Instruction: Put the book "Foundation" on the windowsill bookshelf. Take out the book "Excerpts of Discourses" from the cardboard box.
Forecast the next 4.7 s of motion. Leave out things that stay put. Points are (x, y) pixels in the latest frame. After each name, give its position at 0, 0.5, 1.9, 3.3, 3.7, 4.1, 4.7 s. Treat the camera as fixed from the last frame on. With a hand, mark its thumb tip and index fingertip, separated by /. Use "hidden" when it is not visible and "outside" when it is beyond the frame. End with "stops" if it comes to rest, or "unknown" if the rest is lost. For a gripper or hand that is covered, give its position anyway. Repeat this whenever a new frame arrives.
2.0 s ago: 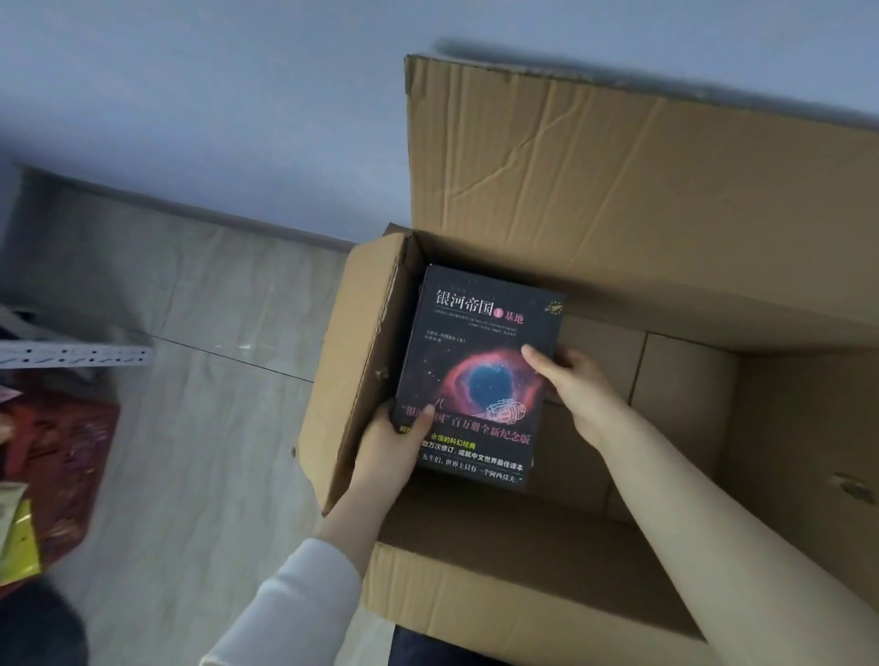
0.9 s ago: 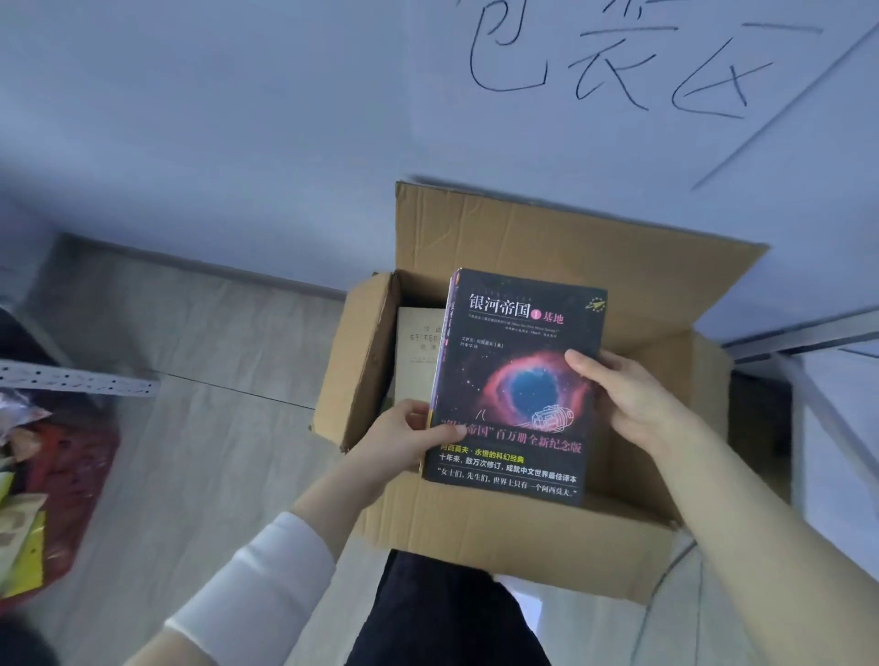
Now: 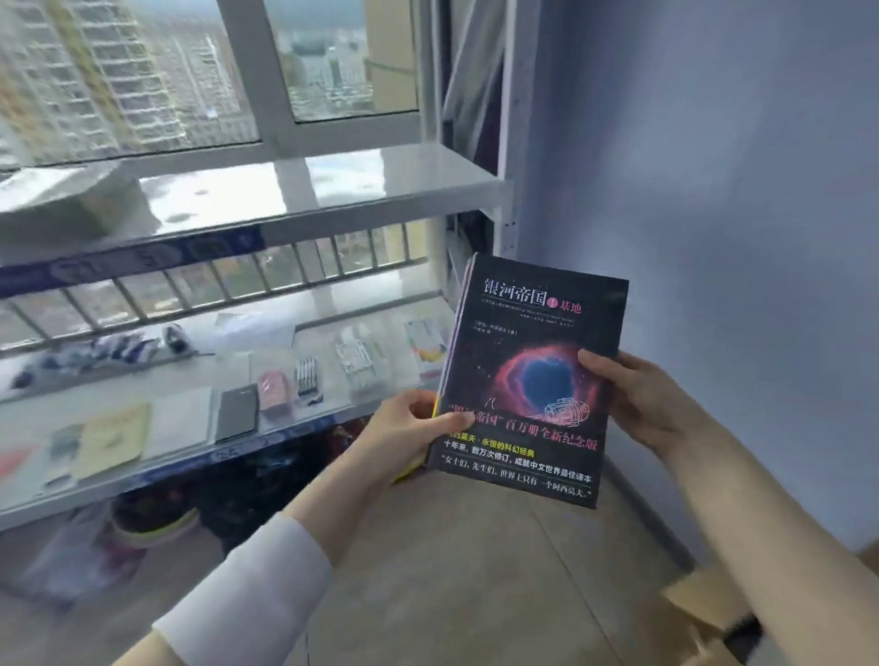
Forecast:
stack of books with black nebula cover (Foundation): (529, 379) (229, 219) (195, 169) (184, 179) stops
left hand: (473, 421)/(465, 419) (191, 263)/(194, 267) (166, 181)/(162, 198) (156, 149)/(136, 129) (276, 176)/(279, 152) (574, 295)/(582, 259) outside
right hand: (577, 358)/(565, 350) (253, 192)/(269, 195) (216, 162)/(228, 178) (230, 148)/(262, 160) (330, 199)/(364, 164) (646, 357)/(717, 330) outside

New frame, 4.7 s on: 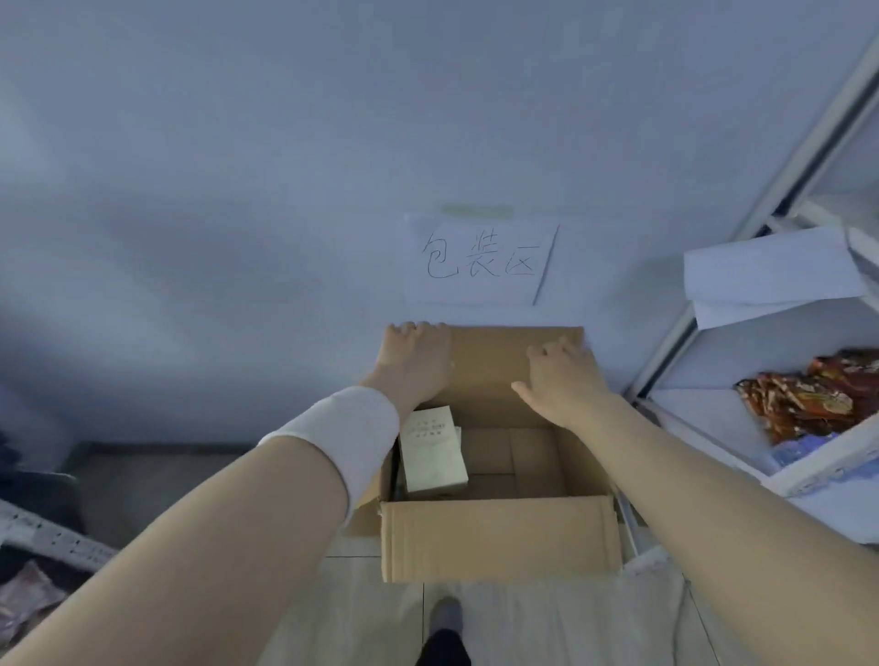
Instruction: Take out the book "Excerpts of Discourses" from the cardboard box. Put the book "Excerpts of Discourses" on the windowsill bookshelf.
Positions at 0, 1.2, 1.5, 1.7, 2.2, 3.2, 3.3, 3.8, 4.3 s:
stack of books with cream cover (Excerpts of Discourses): (433, 450) (431, 454) (438, 453) (442, 455) (447, 454) (362, 439) (279, 456) hidden hidden
left hand: (444, 355)/(430, 337) (411, 431)/(404, 443) (419, 431)/(409, 439) (423, 431)/(408, 437) (429, 430)/(420, 436) (307, 407)/(298, 410) (205, 423)/(195, 426) unknown
right hand: (514, 378)/(536, 352) (451, 471)/(459, 478) (460, 472)/(465, 473) (466, 473)/(469, 475) (470, 473)/(471, 470) (405, 462)/(403, 462) (336, 479)/(336, 477) unknown

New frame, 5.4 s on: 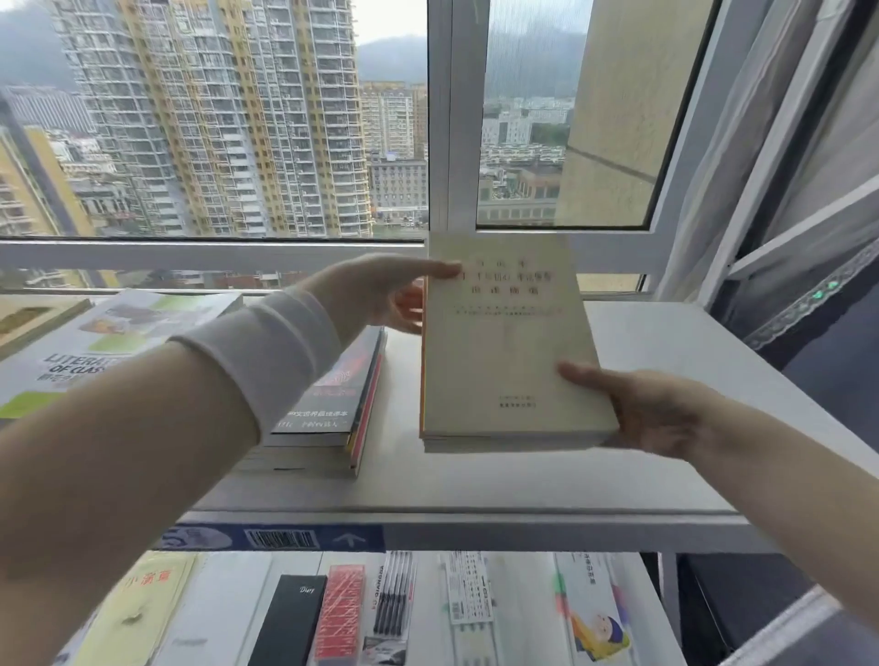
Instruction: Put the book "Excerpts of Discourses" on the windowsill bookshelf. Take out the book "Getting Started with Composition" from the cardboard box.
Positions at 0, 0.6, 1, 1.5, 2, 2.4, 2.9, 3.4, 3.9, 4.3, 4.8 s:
stack of books with cream cover (Excerpts of Discourses): (511, 341) (486, 369) (487, 372) (487, 377) (481, 396) stops
left hand: (465, 278)/(451, 290) (457, 329)/(427, 344) (458, 326)/(417, 335) (455, 326)/(414, 332) (550, 386)/(529, 338) outside unknown
right hand: (562, 376)/(545, 387) (522, 386)/(539, 409) (520, 393)/(537, 416) (514, 382)/(549, 406) (638, 440)/(691, 406) unknown

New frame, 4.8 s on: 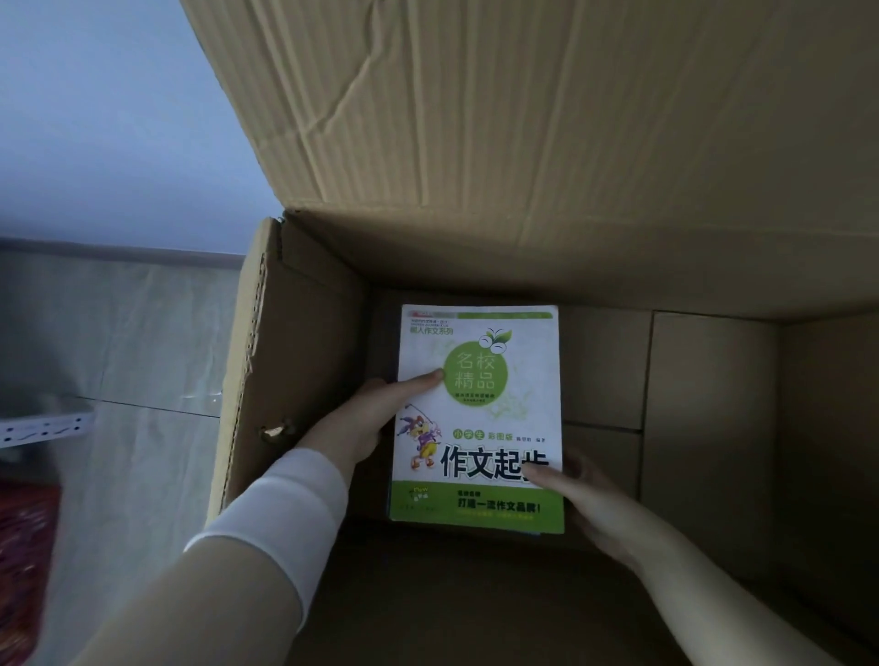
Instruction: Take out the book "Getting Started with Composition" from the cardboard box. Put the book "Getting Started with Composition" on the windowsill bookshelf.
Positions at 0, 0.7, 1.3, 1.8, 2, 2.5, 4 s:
stack of books with green and white cover (Getting Started with Composition): (478, 416) (564, 482) hidden hidden hidden hidden hidden
left hand: (446, 381)/(439, 390) (479, 467)/(445, 400) unknown
right hand: (511, 476)/(517, 445) outside/(615, 513) unknown

